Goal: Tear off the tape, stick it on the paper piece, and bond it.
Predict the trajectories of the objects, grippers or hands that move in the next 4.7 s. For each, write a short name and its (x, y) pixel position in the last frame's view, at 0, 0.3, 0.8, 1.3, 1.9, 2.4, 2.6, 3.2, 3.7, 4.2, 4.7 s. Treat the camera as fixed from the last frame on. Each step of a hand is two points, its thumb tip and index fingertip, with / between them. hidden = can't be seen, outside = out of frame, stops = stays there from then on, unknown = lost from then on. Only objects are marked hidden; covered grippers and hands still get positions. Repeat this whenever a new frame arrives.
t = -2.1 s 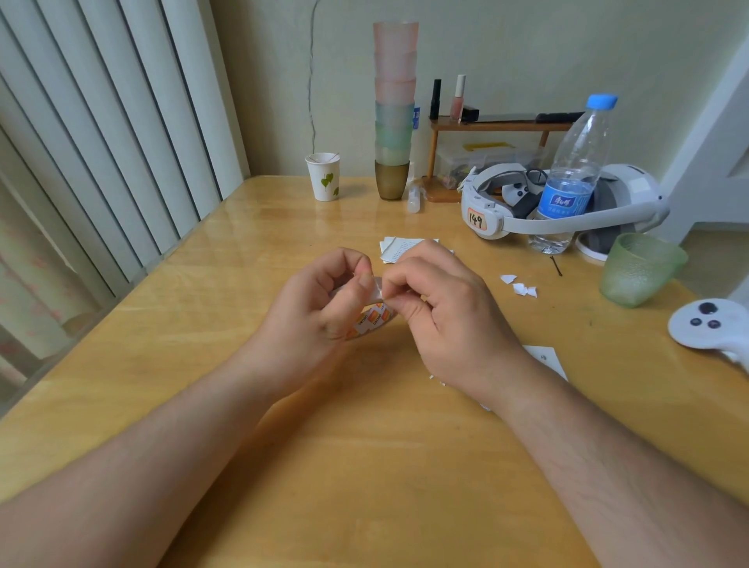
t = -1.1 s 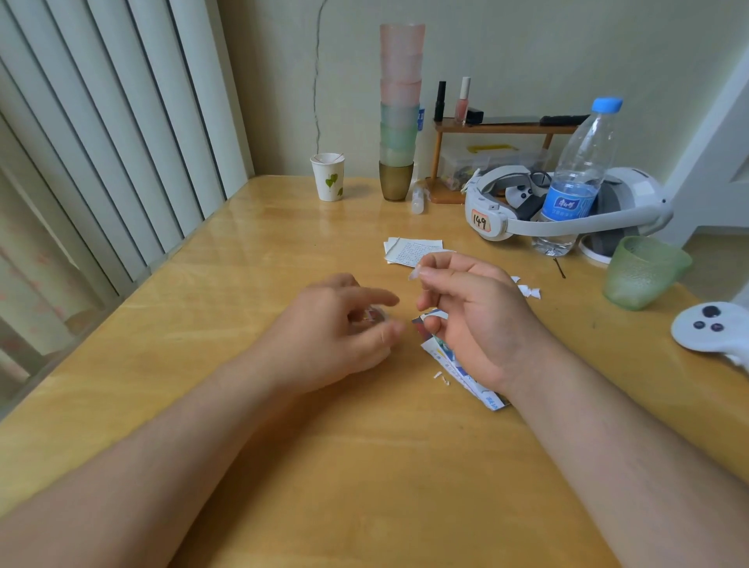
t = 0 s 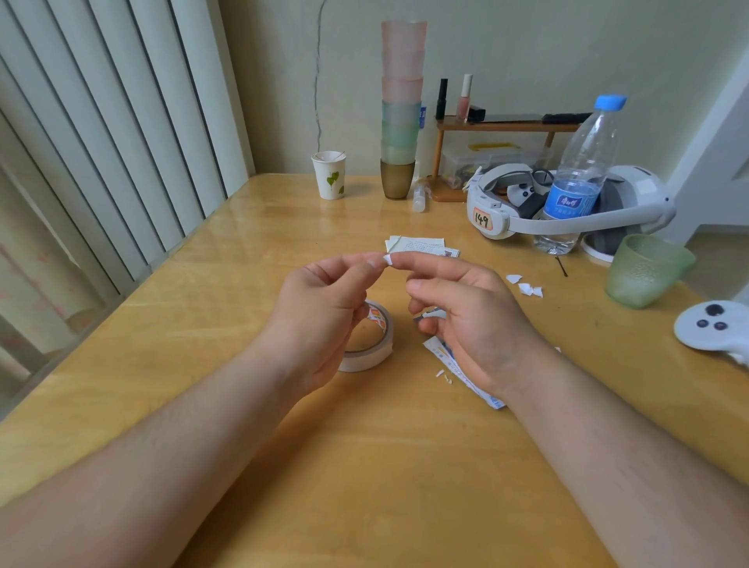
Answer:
small piece of white-backed tape: (387, 259) (388, 256) (409, 266) (430, 276) (437, 270) (436, 271) (436, 271) (442, 262) stops
left hand: (376, 263)/(388, 264) (381, 255)/(391, 262) (385, 217)/(453, 269) (374, 232)/(441, 278) (368, 233)/(449, 272) (368, 235)/(443, 273) (371, 234)/(445, 269) (397, 260)/(452, 273) (390, 253)/(442, 269) (397, 258)/(443, 264) (410, 268)/(453, 265)
right hand: (406, 286)/(387, 261) (429, 264)/(424, 227) (437, 256)/(442, 249) (435, 273)/(427, 265) (436, 270)/(441, 252) (441, 280)/(446, 277) (437, 283)/(440, 280) (445, 276)/(442, 279) (448, 268)/(445, 273) (442, 266)/(438, 268) (446, 271)/(441, 276)

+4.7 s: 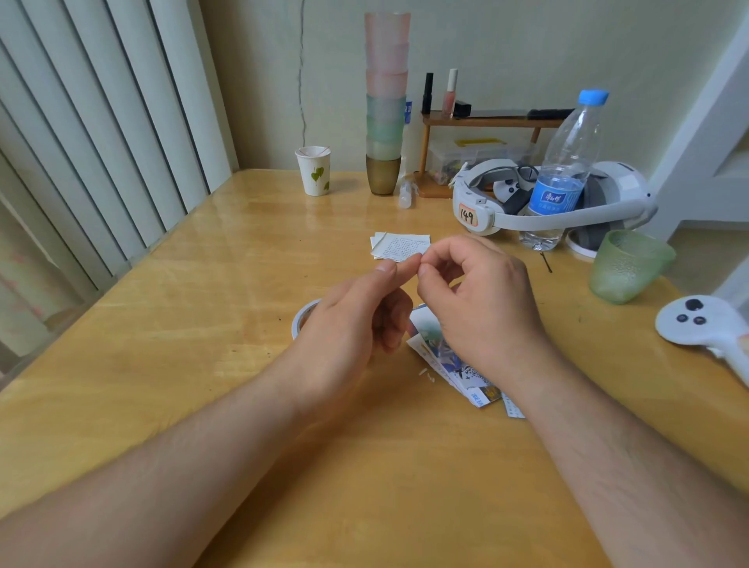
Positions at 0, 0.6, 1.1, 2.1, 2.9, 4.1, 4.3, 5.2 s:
small piece of white-backed tape: (420, 260) (418, 257) (417, 257) (400, 264) (404, 273) (419, 257) (418, 258) (413, 264)
left hand: (390, 265)/(434, 261) (373, 256)/(420, 260) (386, 264)/(436, 277) (399, 274)/(404, 276) (395, 274)/(400, 282) (415, 268)/(415, 264) (404, 269)/(405, 266) (404, 275)/(409, 273)
right hand: (428, 268)/(423, 273) (426, 263)/(420, 268) (425, 263)/(418, 269) (405, 264)/(404, 257) (411, 277)/(412, 273) (441, 245)/(440, 253) (426, 256)/(430, 260) (412, 267)/(407, 273)

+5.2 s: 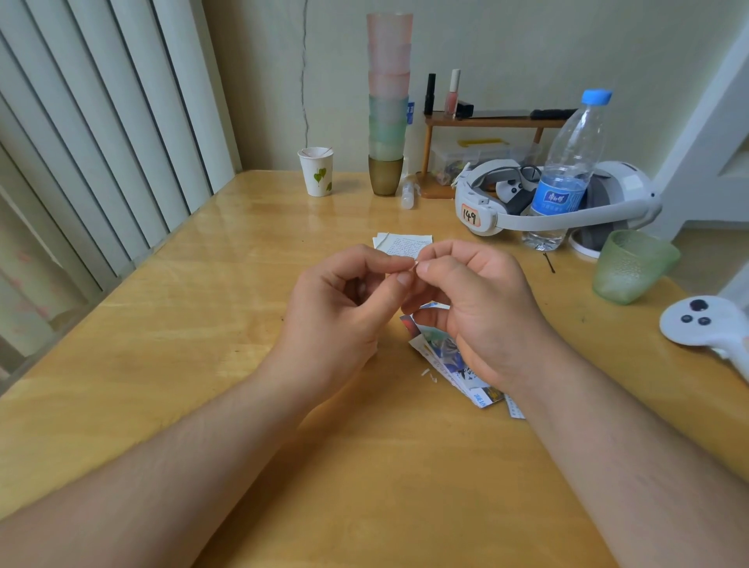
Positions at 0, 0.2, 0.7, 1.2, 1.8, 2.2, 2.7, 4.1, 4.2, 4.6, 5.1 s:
small piece of white-backed tape: (415, 265) (415, 265) (415, 266) (421, 258) (426, 256) (423, 250) (424, 249) (428, 264) (445, 284) hidden hidden
left hand: (406, 276)/(412, 273) (407, 277)/(412, 273) (409, 275)/(415, 274) (403, 276)/(425, 261) (409, 296)/(428, 263) (410, 294)/(430, 252) (400, 283)/(434, 256) (406, 289)/(432, 270) (424, 296)/(449, 284) (439, 317)/(451, 296) (406, 301)/(414, 279)
right hand: (415, 267)/(410, 273) (416, 267)/(411, 275) (417, 268)/(417, 273) (423, 266)/(427, 266) (424, 261)/(423, 266) (424, 255)/(425, 257) (425, 255)/(424, 259) (428, 268)/(424, 279) (441, 287)/(445, 295) (513, 279)/(508, 281) (509, 283)/(520, 285)

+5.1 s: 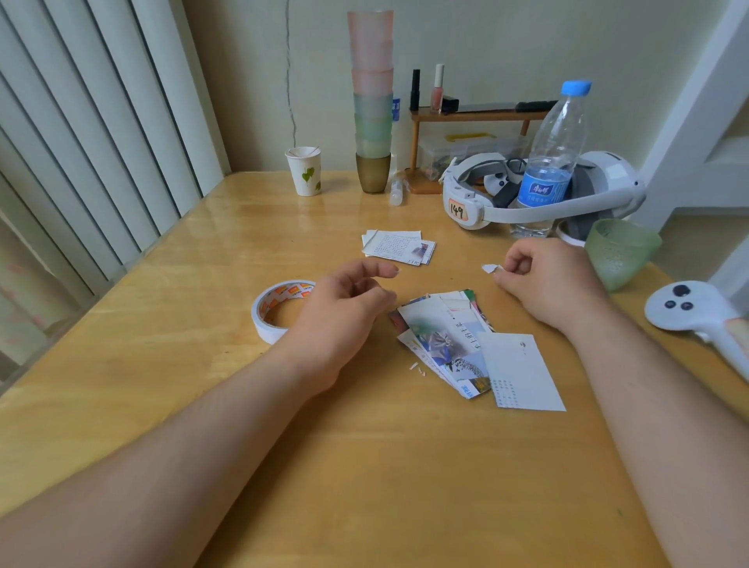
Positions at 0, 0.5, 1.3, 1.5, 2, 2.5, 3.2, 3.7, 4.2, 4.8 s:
paper piece with purple and green picture: (445, 331) (445, 331) (445, 331) (445, 333) (446, 325) (424, 287) (416, 277) (426, 278) (429, 268) (431, 254)
left hand: (392, 297)/(400, 275) (390, 301)/(398, 279) (396, 303)/(405, 288) (396, 303)/(405, 289) (399, 303)/(406, 285) (398, 298)/(413, 264) (402, 297)/(409, 261) (418, 293)/(411, 270) (413, 292)/(415, 258) (418, 302)/(413, 232)
right hand: (496, 275)/(507, 276) (504, 262)/(521, 286) (434, 288)/(426, 279) (422, 315)/(411, 290) (429, 313)/(447, 305) (432, 263)/(425, 265) (431, 258)/(421, 260) (431, 260)/(414, 257) (440, 261)/(428, 249) (441, 243)/(419, 240)

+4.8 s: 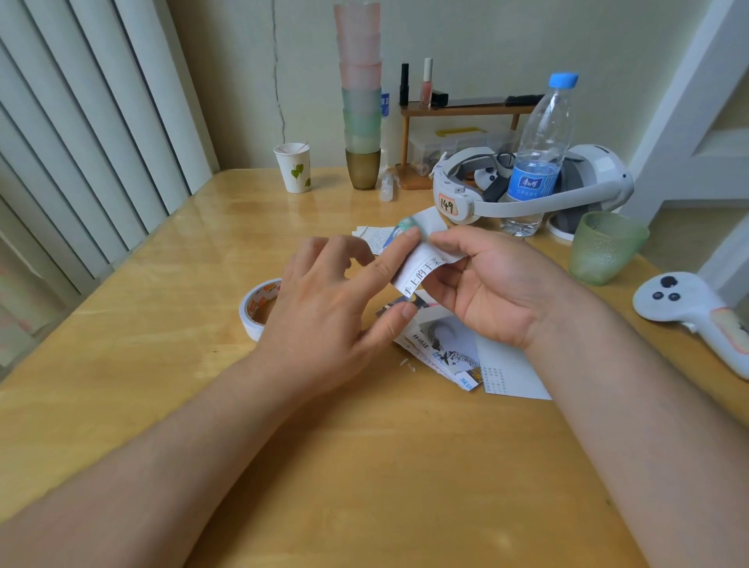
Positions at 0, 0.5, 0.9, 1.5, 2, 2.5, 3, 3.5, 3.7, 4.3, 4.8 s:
paper piece with purple and green picture: (417, 248) (415, 246) (416, 244) (402, 255) (393, 262) (398, 267) (396, 267) (360, 268) (389, 249) (380, 248) (364, 262)
white paper piece with small text: (510, 371) (510, 371) (510, 371) (510, 371) (510, 371) (513, 362) (490, 319) (416, 267) (408, 285) (409, 278) (410, 276)
left hand: (406, 298)/(400, 227) (390, 311)/(393, 221) (383, 301)/(365, 196) (380, 274)/(403, 286) (378, 282)/(387, 271) (382, 286)/(391, 272) (376, 284)/(391, 274) (377, 286)/(396, 275) (379, 284)/(400, 277) (374, 281)/(401, 277) (367, 280)/(397, 278)
right hand: (429, 238)/(408, 235) (424, 243)/(409, 237) (426, 245)/(412, 238) (425, 239)/(427, 236) (453, 262)/(444, 268) (489, 359)/(488, 328) (486, 313)/(483, 292) (442, 272)/(441, 250) (429, 273)/(438, 262) (428, 265)/(444, 257) (428, 261)/(444, 255)

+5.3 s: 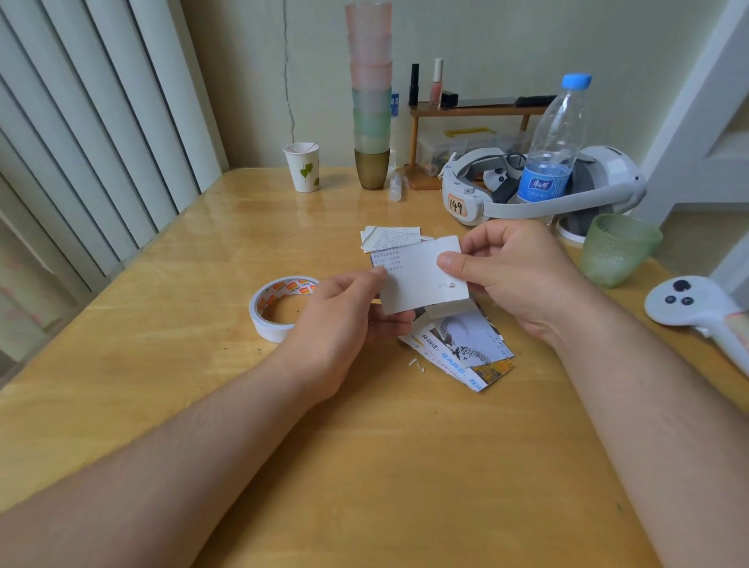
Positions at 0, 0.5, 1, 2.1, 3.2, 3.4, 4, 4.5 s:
paper piece with purple and green picture: (413, 274) (416, 276) (415, 276) (410, 274) (405, 305) (403, 285) (394, 278) (400, 284)
white paper piece with small text: (420, 275) (419, 277) (417, 276) (412, 275) (404, 305) (402, 284) (394, 278) (399, 284)
left hand: (379, 272)/(406, 289) (376, 280)/(405, 291) (373, 281)/(404, 289) (380, 275)/(403, 284) (404, 295)/(408, 302) (403, 278)/(407, 280) (393, 272)/(406, 276) (408, 272)/(395, 235)
right hand: (437, 262)/(454, 254) (435, 266)/(451, 256) (433, 259)/(451, 255) (413, 272)/(407, 265) (413, 300)/(413, 305) (407, 281)/(407, 288) (398, 285)/(447, 300) (395, 275)/(390, 272)

